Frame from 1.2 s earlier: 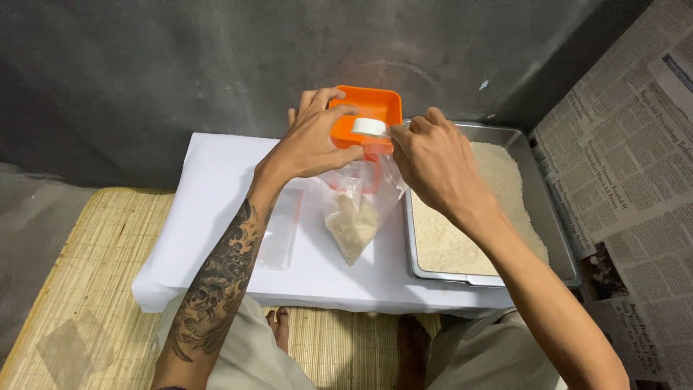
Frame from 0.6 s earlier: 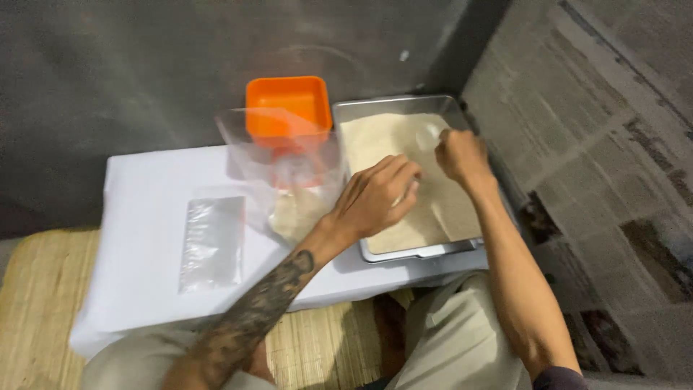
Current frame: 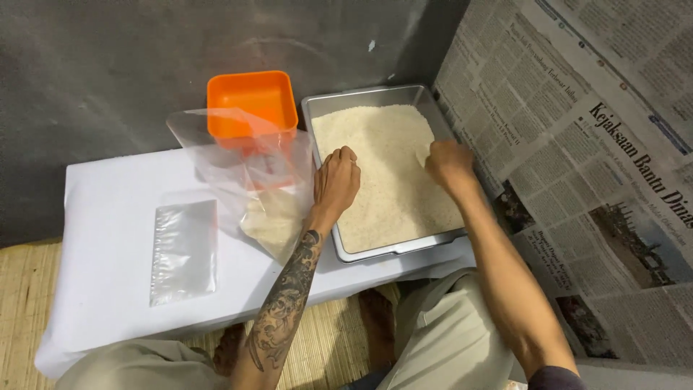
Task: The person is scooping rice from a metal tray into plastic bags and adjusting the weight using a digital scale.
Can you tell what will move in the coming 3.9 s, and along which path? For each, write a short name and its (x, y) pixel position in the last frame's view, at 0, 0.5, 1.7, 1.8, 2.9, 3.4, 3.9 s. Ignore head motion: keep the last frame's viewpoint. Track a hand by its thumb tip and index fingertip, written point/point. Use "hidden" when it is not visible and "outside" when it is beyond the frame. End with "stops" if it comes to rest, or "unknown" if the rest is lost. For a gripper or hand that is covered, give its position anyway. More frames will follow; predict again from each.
white plastic measuring scoop: (423, 156) (410, 164) (384, 129) (374, 117) (238, 117) (239, 94) (417, 143)
left hand: (351, 164)/(352, 161) (351, 167)/(352, 163) (349, 148)/(358, 133) (284, 117)/(289, 101) (250, 160)/(229, 108) (235, 133)/(223, 103) (364, 165)/(364, 155)
right hand: (436, 162)/(437, 163) (419, 170)/(421, 178) (404, 137)/(399, 148) (399, 124)/(388, 135) (274, 127)/(282, 131) (290, 111)/(279, 105) (430, 150)/(430, 149)

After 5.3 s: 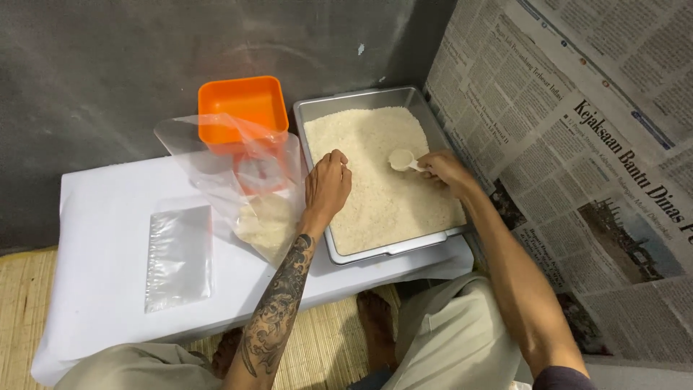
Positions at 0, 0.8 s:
white plastic measuring scoop: (403, 160) (381, 133)
left hand: (340, 168)/(344, 164) (364, 172)/(370, 157)
right hand: (420, 162)/(421, 168) (402, 139)/(394, 145)

